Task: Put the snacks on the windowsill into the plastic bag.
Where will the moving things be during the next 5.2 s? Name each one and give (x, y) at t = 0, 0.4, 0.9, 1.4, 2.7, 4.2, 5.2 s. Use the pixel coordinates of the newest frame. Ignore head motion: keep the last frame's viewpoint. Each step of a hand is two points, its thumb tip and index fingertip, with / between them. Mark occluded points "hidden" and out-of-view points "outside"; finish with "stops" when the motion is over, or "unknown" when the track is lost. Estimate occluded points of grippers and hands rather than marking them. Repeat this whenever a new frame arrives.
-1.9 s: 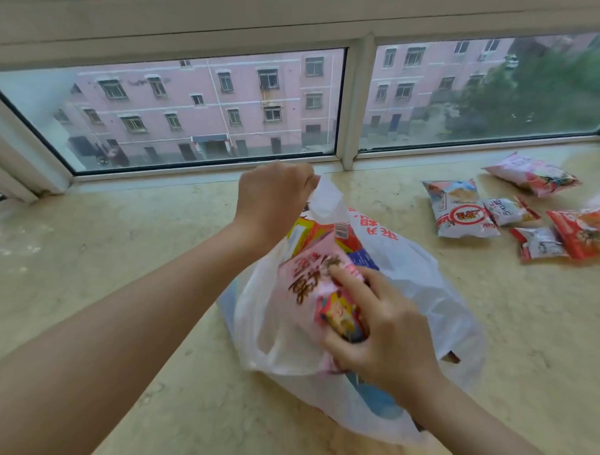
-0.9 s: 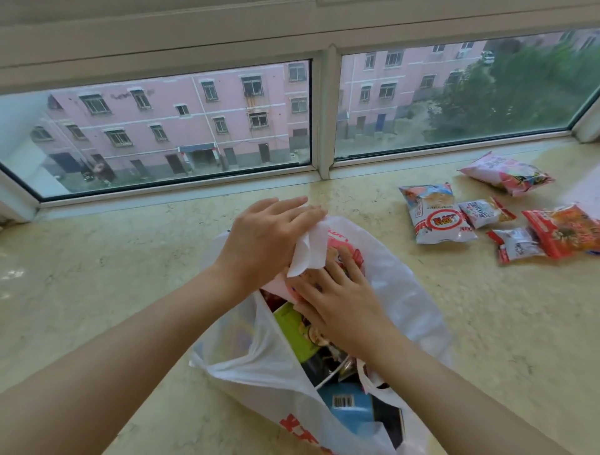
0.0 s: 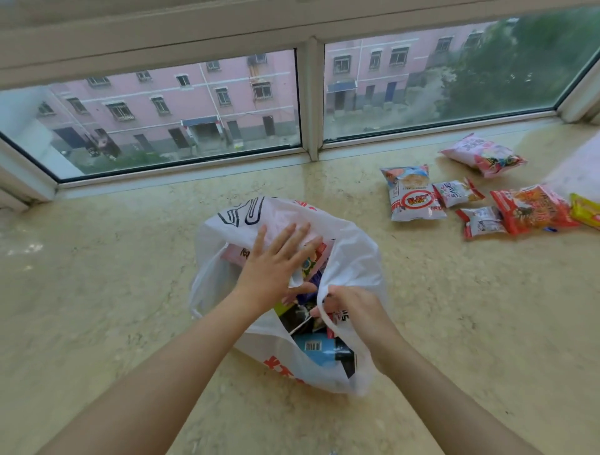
white plastic bag: (292, 293) (289, 296) (274, 279) (239, 243) (243, 327) stops
small white and orange snack packet: (457, 193) (457, 193) (457, 193) (457, 193) (457, 193) (467, 199) (329, 249)
small white and red snack packet: (482, 221) (482, 221) (482, 221) (482, 221) (482, 221) (471, 232) (366, 306)
left hand: (312, 281)/(312, 236) (190, 301)/(177, 250) (143, 172)/(153, 188) (7, 0)/(61, 29) (450, 238)/(447, 150) (459, 202)/(469, 185) (327, 264)/(331, 228)
right hand: (330, 287)/(317, 303) (346, 246)/(327, 249) (370, 148)/(340, 173) (433, 12)/(399, 36) (531, 280)/(539, 224) (477, 251)/(467, 223) (377, 321)/(366, 284)

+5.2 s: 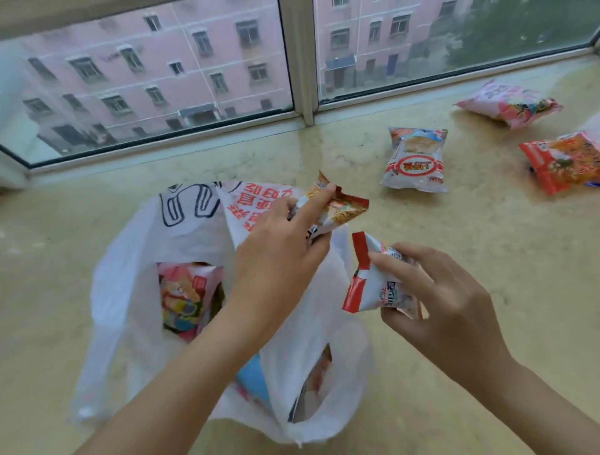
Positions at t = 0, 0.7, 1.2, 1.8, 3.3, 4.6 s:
small white and orange snack packet: (328, 208) (219, 306) (248, 264) (228, 270) stops
small white and red snack packet: (380, 280) (251, 322) (290, 322) (279, 362) stops
red potato chips packet: (564, 161) (564, 161) (564, 161) (564, 161) (590, 158) (488, 151)
teal and blue WANS wafer packet: hidden hidden hidden hidden outside (579, 173)
left hand: (326, 228)/(328, 180) (230, 334)/(222, 275) (261, 282)/(253, 228) (257, 309)/(260, 267) (589, 183)/(581, 133) (575, 178)/(570, 157)
right hand: (395, 298)/(378, 250) (277, 350)/(250, 310) (284, 334)/(292, 284) (294, 360)/(297, 313) outside outside

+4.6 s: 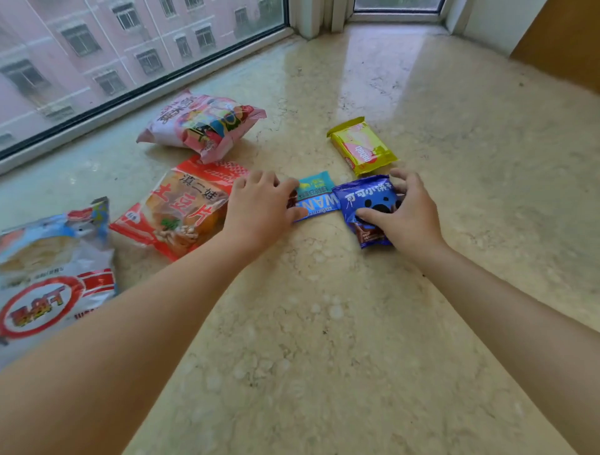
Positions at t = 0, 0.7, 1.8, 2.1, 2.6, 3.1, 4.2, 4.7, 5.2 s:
dark blue cocoa cookie packet: (371, 210) (342, 226) hidden hidden hidden hidden hidden hidden hidden
teal and blue WANS wafer packet: (309, 196) (270, 236) hidden hidden hidden hidden hidden hidden hidden
left hand: (307, 205)/(294, 175) (261, 231)/(252, 196) unknown
right hand: (357, 209)/(386, 172) (348, 234)/(359, 183) unknown

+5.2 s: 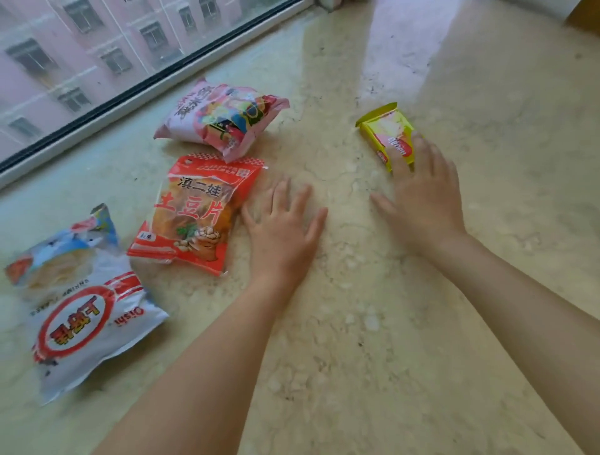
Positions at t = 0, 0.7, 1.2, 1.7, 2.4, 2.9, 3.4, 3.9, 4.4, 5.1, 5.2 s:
red potato chips packet: (197, 211) (197, 211) (187, 211) (214, 231) outside hidden hidden hidden hidden hidden hidden
yellow Nabati wafer packet: (390, 137) (326, 142) (291, 183) (289, 212) outside hidden hidden outside hidden outside outside
left hand: (321, 209)/(306, 185) (315, 207)/(307, 186) (232, 190)/(220, 156) (220, 233)/(172, 222) outside unknown
right hand: (377, 192)/(396, 147) (320, 164)/(337, 131) (287, 211)/(302, 177) (280, 242)/(299, 204) outside unknown

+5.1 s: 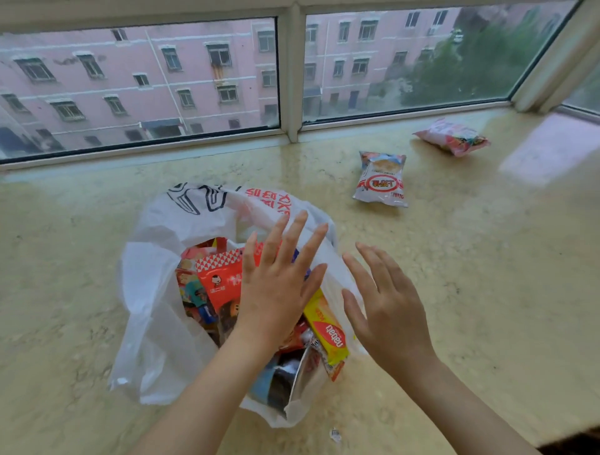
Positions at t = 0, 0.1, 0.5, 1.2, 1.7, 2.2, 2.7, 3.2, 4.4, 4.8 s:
pink corn snack bag: (452, 138) (452, 138) (452, 138) (452, 138) (452, 138) (450, 136) (453, 138) (464, 160) (451, 288) (459, 337)
white and blue Oishi shrimp flakes bag: (381, 178) (381, 178) (381, 178) (382, 180) (396, 168) (397, 158) (397, 157) (394, 164) (379, 285) (383, 326)
left hand: (321, 261)/(317, 221) (334, 249)/(333, 211) (404, 218)/(397, 188) (409, 186)/(388, 157) (416, 175)/(406, 146) (412, 163)/(407, 136) (411, 164)/(408, 138) (408, 172)/(405, 145) (396, 301)/(386, 259) (402, 339)/(381, 294)
right hand: (351, 287)/(353, 254) (365, 278)/(368, 247) (413, 255)/(419, 231) (440, 200)/(443, 192) (439, 179)/(444, 171) (440, 154)/(453, 133) (461, 157)/(454, 135) (445, 177)/(450, 166) (423, 319)/(447, 280) (432, 356)/(457, 315)

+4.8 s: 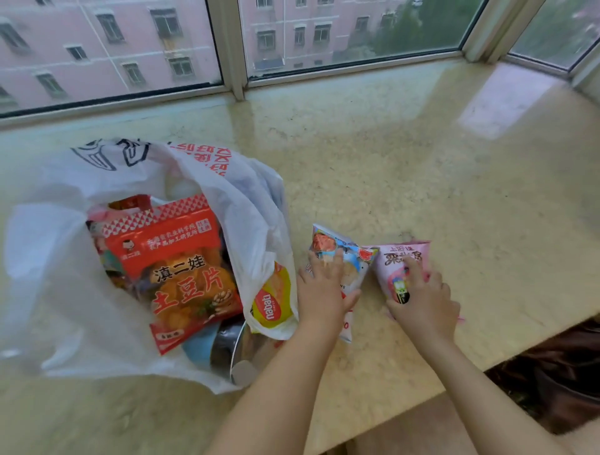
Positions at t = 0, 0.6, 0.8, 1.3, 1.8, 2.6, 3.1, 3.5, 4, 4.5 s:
white plastic bag: (155, 263) (155, 263) (155, 263) (155, 263) (242, 259) (244, 251) (240, 221) (227, 214) (212, 235) (201, 254)
pink corn snack bag: (409, 277) (465, 296) (374, 341) outside outside hidden hidden hidden hidden hidden
white and blue Oishi shrimp flakes bag: (337, 277) (324, 270) stops
left hand: (356, 287)/(335, 245) (307, 293)/(268, 229) (259, 293)/(210, 225) (16, 290)/outside outside outside outside unknown
right hand: (387, 301)/(409, 259) (390, 316)/(417, 248) (334, 345)/(348, 263) (125, 368)/(134, 265) (43, 309)/(70, 234) (215, 237)/(240, 193) outside outside outside outside

